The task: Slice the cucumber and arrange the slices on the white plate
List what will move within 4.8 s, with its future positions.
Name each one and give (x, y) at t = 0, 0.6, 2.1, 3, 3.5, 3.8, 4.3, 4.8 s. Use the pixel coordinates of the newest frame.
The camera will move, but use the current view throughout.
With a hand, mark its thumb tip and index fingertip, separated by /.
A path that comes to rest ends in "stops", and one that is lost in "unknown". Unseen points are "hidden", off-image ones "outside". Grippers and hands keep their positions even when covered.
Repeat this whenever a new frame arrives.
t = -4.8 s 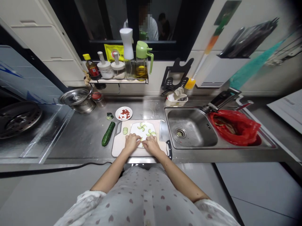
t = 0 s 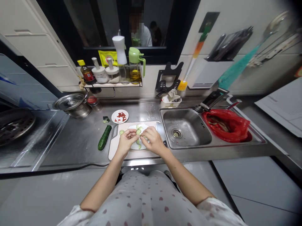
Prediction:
thin cucumber slice: (138, 132) (139, 134) (137, 141) (137, 143) (138, 143) stops
left hand: (140, 136)/(137, 132) (140, 136)/(137, 132) (136, 142)/(135, 141) (136, 143)/(136, 143) stops

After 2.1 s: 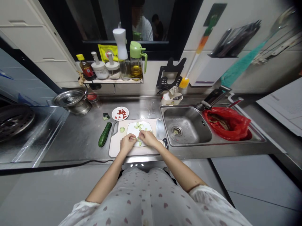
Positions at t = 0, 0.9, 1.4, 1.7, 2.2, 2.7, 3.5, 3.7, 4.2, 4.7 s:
thin cucumber slice: (122, 129) (122, 129) (122, 129) (122, 129) (122, 129) (122, 129) (122, 129) (122, 129) (123, 129) (140, 135)
left hand: (136, 139)/(135, 138) (137, 141)/(136, 140) (137, 140)/(136, 140) (138, 140)/(136, 140) (138, 140)/(136, 142) (138, 139)/(137, 141) (123, 130)/(120, 130) (122, 131)/(120, 128) (122, 131)/(122, 129) (141, 137)/(139, 133)
right hand: (140, 136)/(139, 137) (141, 138)/(141, 139) (143, 137)/(142, 138) (142, 139)/(142, 140) (142, 140)/(142, 140) (143, 140)/(142, 141) (150, 139)/(148, 140) (151, 139)/(148, 140) (149, 139)/(147, 140) (144, 137)/(140, 132)

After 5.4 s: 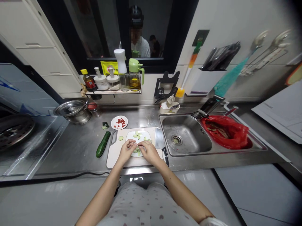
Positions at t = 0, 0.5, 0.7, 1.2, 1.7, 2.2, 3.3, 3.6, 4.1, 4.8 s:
thin cucumber slice: (137, 146) (138, 146) (138, 146) (137, 143) (136, 143) (136, 141) (131, 140) (129, 139) stops
left hand: (137, 144)/(135, 142) (138, 143)/(137, 146) (138, 145)/(137, 145) (139, 147)/(136, 144) (139, 146)/(135, 143) (138, 146)/(135, 140) (132, 144)/(131, 138) (130, 142)/(129, 137) stops
right hand: (140, 146)/(137, 146) (140, 150)/(135, 148) (142, 148)/(137, 146) (141, 148)/(139, 147) (139, 147)/(139, 148) (138, 146)/(137, 148) (133, 145)/(133, 146) (133, 143)/(132, 144) stops

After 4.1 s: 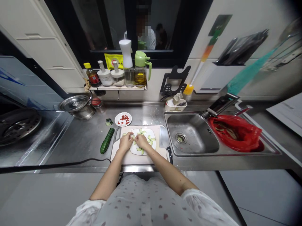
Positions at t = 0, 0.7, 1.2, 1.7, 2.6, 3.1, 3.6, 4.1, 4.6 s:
thin cucumber slice: (125, 135) (125, 135) (125, 135) (125, 135) (125, 135) (124, 135) (127, 135) (132, 136) (139, 138)
left hand: (131, 139)/(133, 134) (132, 138)/(133, 136) (133, 138)/(133, 136) (132, 138)/(133, 136) (124, 137)/(122, 135) (124, 137)/(123, 134) unknown
right hand: (136, 139)/(135, 140) (136, 141)/(135, 141) (135, 141)/(135, 141) (135, 141)/(134, 140) (137, 143)/(136, 143) (136, 143)/(135, 143) (135, 141)/(135, 142) (137, 132)/(136, 132) (142, 135)/(140, 136)

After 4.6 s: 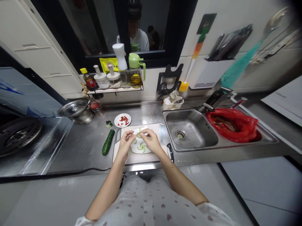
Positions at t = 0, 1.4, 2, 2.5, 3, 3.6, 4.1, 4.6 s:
left hand: (136, 135)/(134, 133) (140, 138)/(137, 135) (140, 138)/(136, 135) (139, 137)/(135, 134) (137, 137)/(134, 132) (133, 138)/(131, 134) (131, 142)/(132, 139) (131, 141)/(132, 138)
right hand: (141, 134)/(140, 135) (142, 138)/(141, 140) (141, 137)/(141, 141) (141, 137)/(141, 139) (140, 132)/(140, 134) (136, 133)/(137, 133) (137, 136)/(136, 137) (136, 136)/(137, 137)

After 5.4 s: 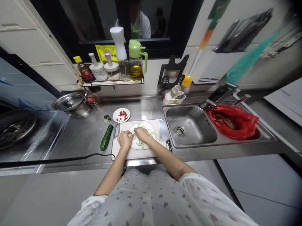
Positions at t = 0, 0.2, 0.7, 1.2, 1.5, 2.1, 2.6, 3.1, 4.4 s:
left hand: (133, 134)/(131, 134) (132, 134)/(130, 134) (133, 135)/(128, 132) (130, 133)/(128, 131) (131, 134)/(133, 133) (131, 134)/(133, 133) (121, 130)/(121, 128) (116, 122)/(114, 120) (121, 118)/(121, 120)
right hand: (136, 132)/(136, 133) (136, 132)/(136, 132) (138, 133)/(137, 134) (139, 131)/(139, 133) (139, 133)/(139, 134) (140, 132)/(139, 132) (161, 135)/(159, 134) (147, 145)/(145, 146) (152, 140)/(150, 141)

